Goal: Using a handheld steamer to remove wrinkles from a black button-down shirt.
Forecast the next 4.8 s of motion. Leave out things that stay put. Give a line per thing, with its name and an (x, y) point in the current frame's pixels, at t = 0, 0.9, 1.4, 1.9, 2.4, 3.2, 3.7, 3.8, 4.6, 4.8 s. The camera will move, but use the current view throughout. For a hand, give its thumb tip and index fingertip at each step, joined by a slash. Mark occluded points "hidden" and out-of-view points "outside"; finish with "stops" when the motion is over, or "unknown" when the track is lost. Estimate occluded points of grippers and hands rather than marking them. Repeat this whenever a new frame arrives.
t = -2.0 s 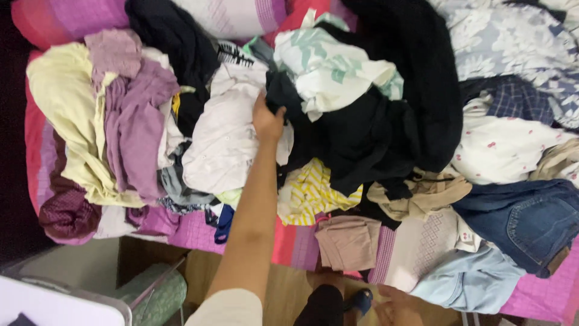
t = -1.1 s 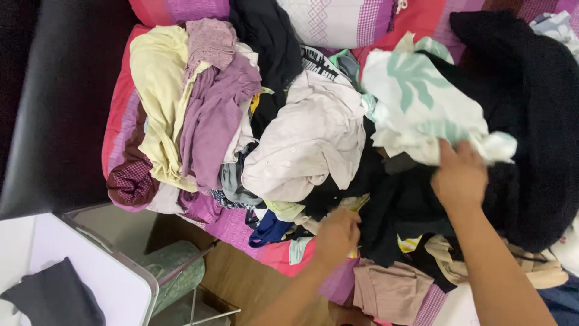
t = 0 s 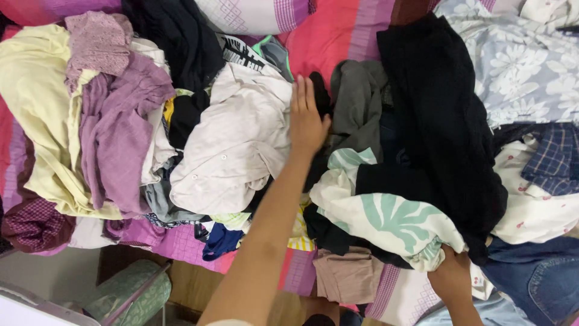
white garment with green leaf print: (389, 217) (324, 279) stops
long thick black garment: (443, 122) (394, 123) (362, 265) (437, 213) (410, 215) stops
gray-blue floral shirt: (520, 68) (520, 68) (520, 68) (520, 68) (487, 143) (470, 253) (503, 244) (501, 248) outside outside
dark gray jeans: (357, 107) (357, 107) (357, 107) (357, 107) (357, 107) (357, 107) (379, 137) (410, 149) (473, 243) (476, 239)
dark blue denim garment: hidden hidden (379, 171) (379, 171) (379, 171) (379, 171) (379, 171) (405, 206) (374, 246) (366, 246)
off-white buttoned shirt: (235, 140) (212, 195) (223, 189) stops
navy plaid garment: (554, 158) (554, 158) (554, 158) (554, 158) (558, 184) hidden hidden hidden hidden hidden
left hand: (324, 113)/(310, 84) (260, 207)/(258, 176) (348, 186)/(325, 146) (422, 115)/(391, 55) (447, 242)/(450, 234) (392, 298)/(394, 296) (364, 157)/(333, 134) (396, 193)/(384, 176) (442, 299)/(448, 285) (449, 297)/(458, 278)
right hand: (429, 258)/(439, 239) (408, 203)/(447, 162) (336, 321)/(321, 309) (460, 246)/(494, 212) (481, 229)/(537, 225) (436, 314)/(466, 313) (414, 296)/(471, 276) (440, 288)/(458, 277) (543, 284)/(570, 286) (392, 188)/(429, 149)

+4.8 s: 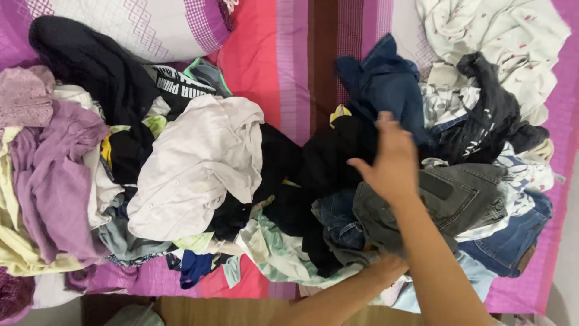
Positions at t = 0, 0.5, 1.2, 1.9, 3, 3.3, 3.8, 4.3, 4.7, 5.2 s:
black button-down shirt: (337, 158) (540, 248) hidden hidden hidden hidden hidden outside outside outside
dark gray jeans: (439, 204) (432, 250) hidden hidden hidden hidden hidden hidden hidden hidden
left hand: (418, 259)/(424, 241) (384, 248)/(387, 231) unknown
right hand: (356, 163)/(388, 121) outside/(570, 172) unknown

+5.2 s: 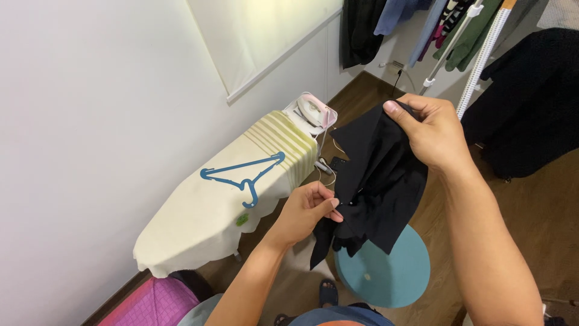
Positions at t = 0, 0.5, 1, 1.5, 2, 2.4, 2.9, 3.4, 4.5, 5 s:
black button-down shirt: (375, 181) (348, 174) (290, 204) (299, 245) (340, 238) (319, 230) (325, 223) (346, 236) (376, 244) (341, 206)
left hand: (335, 199)/(333, 200) (277, 146)/(276, 142) (316, 172)/(311, 168) (324, 191)/(317, 174) (335, 232)/(332, 187) (300, 206)/(289, 193) (368, 259)/(369, 249) (319, 226)/(314, 211) (376, 273)/(379, 271) (320, 173)/(317, 146)
right hand: (387, 107)/(386, 111) (382, 147)/(390, 121) (314, 186)/(308, 172) (327, 210)/(321, 200) (328, 213)/(328, 207) (357, 204)/(353, 197) (334, 236)/(335, 238) (341, 249)/(341, 239) (355, 217)/(356, 211) (450, 201)/(458, 199)

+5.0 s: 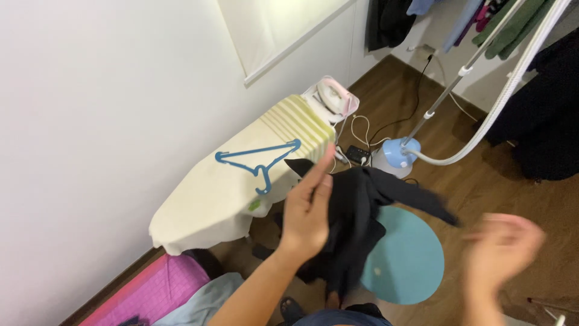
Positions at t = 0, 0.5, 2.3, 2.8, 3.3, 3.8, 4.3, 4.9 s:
black button-down shirt: (348, 217) (338, 132) (372, 168) (354, 184) (352, 181) (353, 185) (359, 179) (351, 179)
left hand: (329, 178)/(329, 148) (290, 130)/(299, 95) (300, 180)/(291, 183) (327, 176)/(325, 177) (336, 198)/(333, 191) (337, 202)/(333, 203) (332, 188)/(331, 190) (351, 184)/(351, 185)
right hand: (469, 216)/(478, 214) (378, 144)/(375, 134) (380, 101)/(382, 95) (355, 152)/(354, 144) (364, 161)/(356, 150) (363, 159)/(361, 156) (371, 145)/(370, 148) (359, 182)/(361, 182)

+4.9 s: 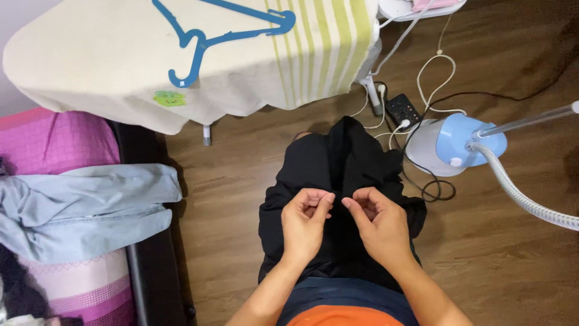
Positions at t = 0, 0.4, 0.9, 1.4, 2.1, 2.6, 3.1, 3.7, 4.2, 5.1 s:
left hand: (330, 195)/(331, 197) (334, 194)/(332, 195) (336, 194)/(335, 194) (331, 195)/(334, 196) (327, 174)/(318, 167) (311, 166)/(299, 163) (311, 223)/(308, 211) (312, 225)/(305, 223) (345, 218)/(340, 220) (345, 209)/(344, 210)
right hand: (348, 200)/(352, 201) (344, 197)/(347, 197) (347, 201)/(347, 193) (338, 201)/(340, 194) (373, 176)/(376, 172) (392, 174)/(392, 171) (380, 214)/(383, 208) (379, 226)/(381, 218) (350, 216)/(358, 210) (354, 211)/(357, 211)

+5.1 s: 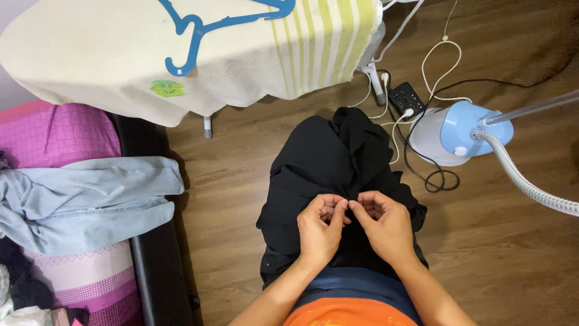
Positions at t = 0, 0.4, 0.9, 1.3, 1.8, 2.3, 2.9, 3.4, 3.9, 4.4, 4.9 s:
left hand: (345, 201)/(343, 203) (344, 202)/(346, 202) (343, 199)/(346, 201) (338, 174)/(334, 175) (333, 177)/(325, 170) (301, 215)/(307, 204) (316, 222)/(311, 220) (337, 209)/(336, 209) (339, 209)/(339, 208) (341, 205)/(341, 205) (341, 208)/(342, 202)
right hand: (353, 204)/(356, 203) (357, 205)/(355, 200) (353, 205)/(354, 199) (360, 200)/(366, 187) (373, 191)/(384, 183) (387, 199)/(400, 191) (374, 224)/(379, 223) (345, 207)/(351, 204) (348, 210)/(354, 207) (353, 213)/(354, 206) (344, 209)/(348, 202)

